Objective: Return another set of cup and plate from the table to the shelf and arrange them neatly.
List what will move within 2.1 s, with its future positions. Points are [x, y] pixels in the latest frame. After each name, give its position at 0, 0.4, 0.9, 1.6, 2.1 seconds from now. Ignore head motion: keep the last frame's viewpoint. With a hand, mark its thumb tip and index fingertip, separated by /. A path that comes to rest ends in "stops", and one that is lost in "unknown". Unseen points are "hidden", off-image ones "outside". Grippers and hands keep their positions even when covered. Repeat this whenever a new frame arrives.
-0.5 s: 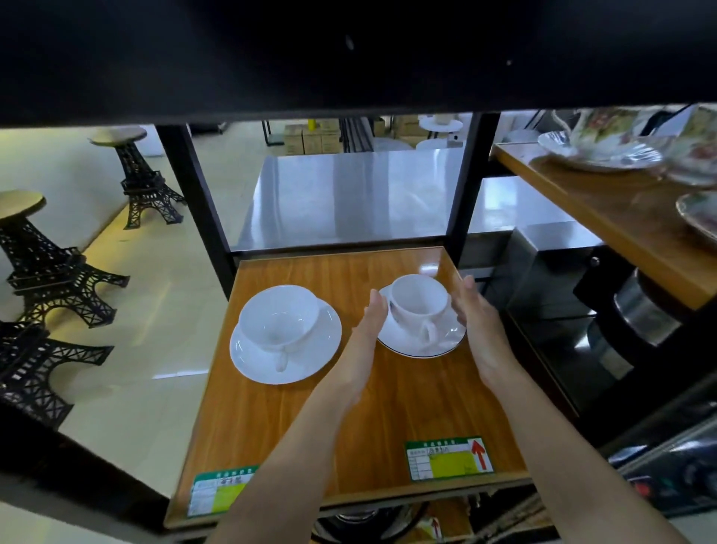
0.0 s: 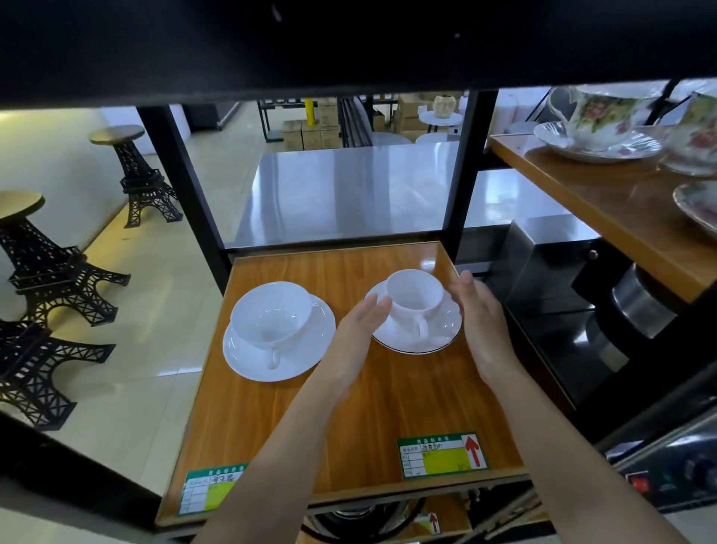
small white cup and saucer set: [413, 310] [412, 310] [417, 309] [421, 308] [434, 322]
left hand: [393, 295]/[382, 289] [374, 334]/[351, 325] [397, 335]/[373, 308] [397, 333]/[368, 313] [359, 363]/[336, 347]
right hand: [461, 272]/[453, 272] [442, 312]/[456, 305] [451, 314]/[460, 303] [455, 307]/[467, 305] [487, 348]/[485, 336]

